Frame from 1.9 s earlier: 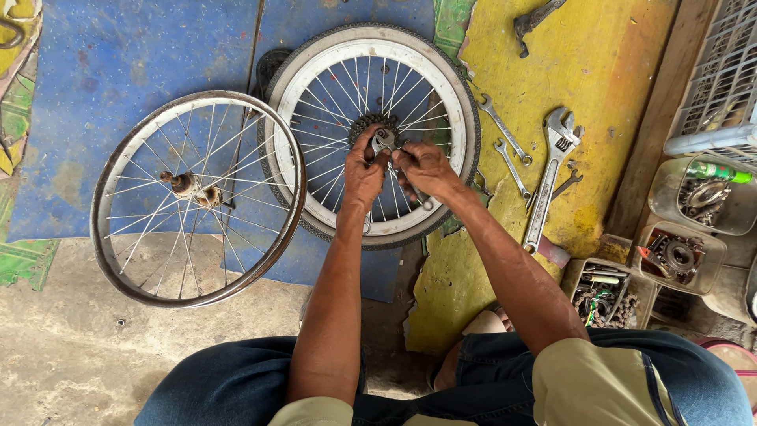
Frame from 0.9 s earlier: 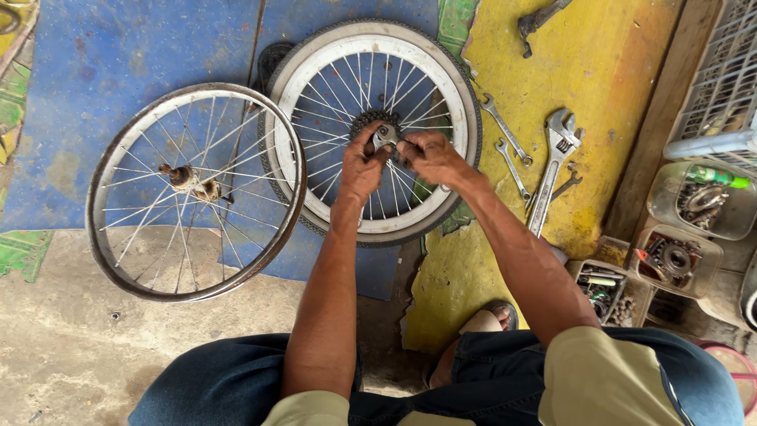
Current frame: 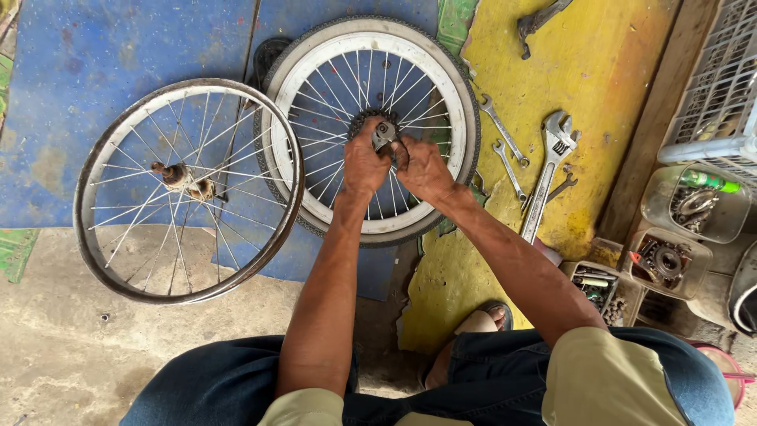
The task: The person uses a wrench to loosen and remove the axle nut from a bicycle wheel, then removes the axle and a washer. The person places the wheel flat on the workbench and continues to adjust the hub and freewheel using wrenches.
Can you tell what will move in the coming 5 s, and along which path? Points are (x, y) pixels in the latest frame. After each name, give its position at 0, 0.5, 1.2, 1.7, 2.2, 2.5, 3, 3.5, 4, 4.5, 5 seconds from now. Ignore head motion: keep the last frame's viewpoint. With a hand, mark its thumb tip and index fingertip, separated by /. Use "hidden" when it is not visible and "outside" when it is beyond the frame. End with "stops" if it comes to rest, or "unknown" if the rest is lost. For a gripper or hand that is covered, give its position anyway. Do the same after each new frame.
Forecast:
short silver combination wrench: (395, 151) (396, 152) (409, 126) (407, 114) (409, 155) (399, 178) (404, 175) (412, 142) (400, 107) (417, 104) (510, 197)
long silver combination wrench: hidden hidden (337, 181) (338, 181) hidden hidden hidden hidden hidden (343, 180) (370, 169)
left hand: (387, 146)/(382, 119) (389, 152)/(386, 123) (379, 165)/(380, 129) (386, 154)/(384, 130) (387, 152)/(386, 130) (385, 153)/(386, 131) (386, 150)/(387, 129) (387, 150)/(386, 128) (388, 152)/(383, 130) (382, 149)/(375, 129) (373, 136)/(372, 139)
right hand: (397, 145)/(399, 152) (395, 152)/(403, 155) (408, 137)/(420, 133) (406, 126)/(409, 122) (398, 153)/(400, 159) (389, 156)/(384, 165) (394, 154)/(391, 165) (406, 146)/(402, 146) (421, 116)/(404, 110) (442, 120)/(432, 106) (500, 200)/(511, 202)

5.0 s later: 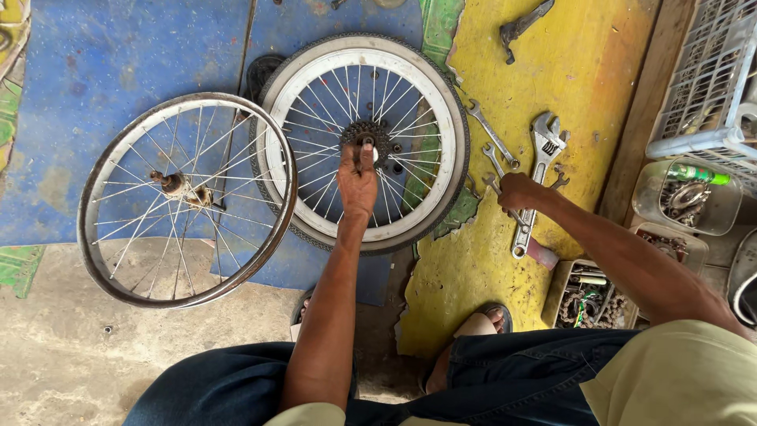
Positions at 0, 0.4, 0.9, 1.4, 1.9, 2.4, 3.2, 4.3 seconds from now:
long silver combination wrench: (364, 178) (416, 212) (469, 218) (473, 222) (477, 227) (482, 232) stops
left hand: (368, 145)/(367, 148) (409, 161)/(413, 176) (446, 170)/(437, 175) (353, 121)/(345, 111) (370, 143)/(375, 132) (380, 155)/(377, 140) (362, 154)/(375, 145) (374, 152)/(380, 145)
right hand: (498, 203)/(509, 206) (466, 201)/(467, 197) (468, 245)/(482, 247) (362, 147)/(371, 134) (379, 143)/(387, 143) (394, 130)/(404, 130) (376, 146)/(380, 137) (380, 145)/(384, 139)

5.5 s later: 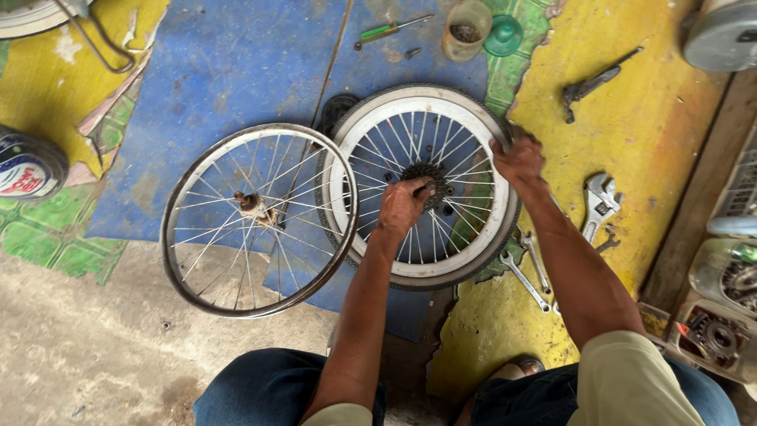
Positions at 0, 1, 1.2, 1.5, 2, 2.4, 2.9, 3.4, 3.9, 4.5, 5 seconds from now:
dark metal axle: (423, 189) (402, 182) (399, 180) (401, 181) (401, 186) (404, 185) (401, 185) (399, 178) (375, 163) (376, 154) (380, 156)
left hand: (430, 193)/(430, 180) (389, 170)/(390, 169) (386, 168)/(389, 168) (394, 180)/(394, 170) (396, 194)/(393, 176) (401, 190)/(403, 180) (398, 186)/(396, 175) (391, 176)/(392, 165) (356, 152)/(359, 151) (347, 149)/(352, 146) (353, 148)/(356, 146)
right hand: (482, 137)/(512, 127) (488, 148)/(499, 154) (490, 144)/(499, 153) (488, 144)/(503, 152) (484, 149)/(498, 160) (483, 151)/(497, 159) (482, 151)/(493, 161) (483, 151)/(494, 162) (483, 149)/(494, 160) (493, 147)/(503, 153) (453, 151)/(455, 146)

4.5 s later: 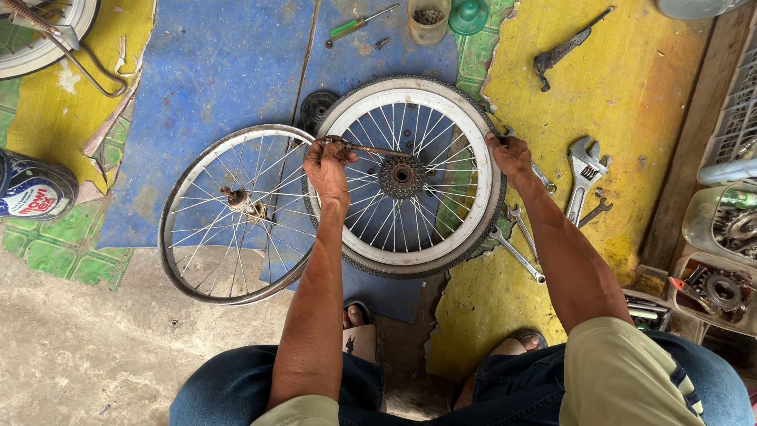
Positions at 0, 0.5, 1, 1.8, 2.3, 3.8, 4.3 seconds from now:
dark metal axle: (364, 148) (368, 150) (361, 153) (351, 147) (347, 141) (363, 129) (281, 100)
small dark axle nut: hidden (459, 147) (431, 179) (443, 163) (449, 160) (455, 153) (468, 159)
left hand: (335, 146)/(340, 142) (342, 144)/(345, 142) (340, 144)/(342, 144) (327, 146)/(331, 146) (324, 149)/(326, 149) (335, 137)/(340, 136) (259, 116)/(266, 112)
right hand: (481, 128)/(494, 133) (439, 136)/(442, 131) (420, 183)/(425, 176) (433, 166)/(435, 159) (438, 160)/(439, 157) (440, 154)/(442, 148) (456, 160)/(454, 155)

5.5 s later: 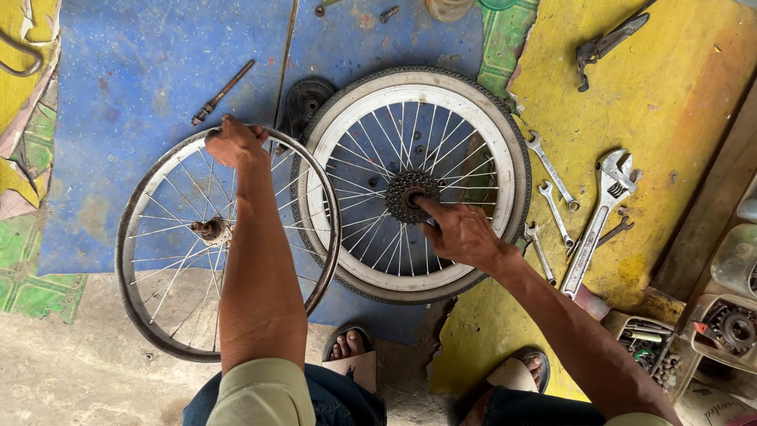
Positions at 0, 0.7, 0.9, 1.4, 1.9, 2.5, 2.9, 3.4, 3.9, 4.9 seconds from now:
left hand: (225, 112)/(234, 125) (257, 92)/(236, 89) (265, 87)/(247, 83) (341, 71)/(328, 53) (364, 87)/(357, 67) (384, 173)/(383, 153) (382, 174)/(382, 184) (389, 174)/(394, 188) (404, 176)/(400, 192) (412, 187)/(397, 182)
right hand: (427, 226)/(419, 202) (418, 230)/(420, 202) (417, 225)/(418, 199) (434, 210)/(425, 194) (422, 208)/(413, 191) (428, 185)/(423, 164) (429, 180)/(424, 160) (432, 182)/(427, 160) (437, 183)/(431, 163) (441, 212)/(425, 195)

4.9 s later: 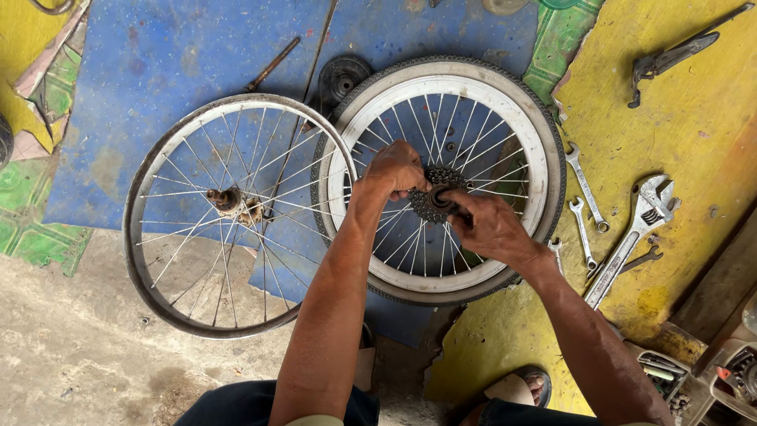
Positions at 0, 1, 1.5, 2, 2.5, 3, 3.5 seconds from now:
left hand: (431, 188)/(417, 182) (231, 101)/(215, 96) (181, 207)/(133, 214) (274, 172)/(224, 137) (289, 163)/(242, 124) (206, 135)/(240, 113) (216, 80)/(248, 62)
right hand: (458, 217)/(444, 198) (425, 189)/(427, 156) (416, 196)/(419, 165) (398, 192)/(393, 190) (395, 189)/(379, 197) (436, 172)/(394, 183) (512, 92)/(461, 105)

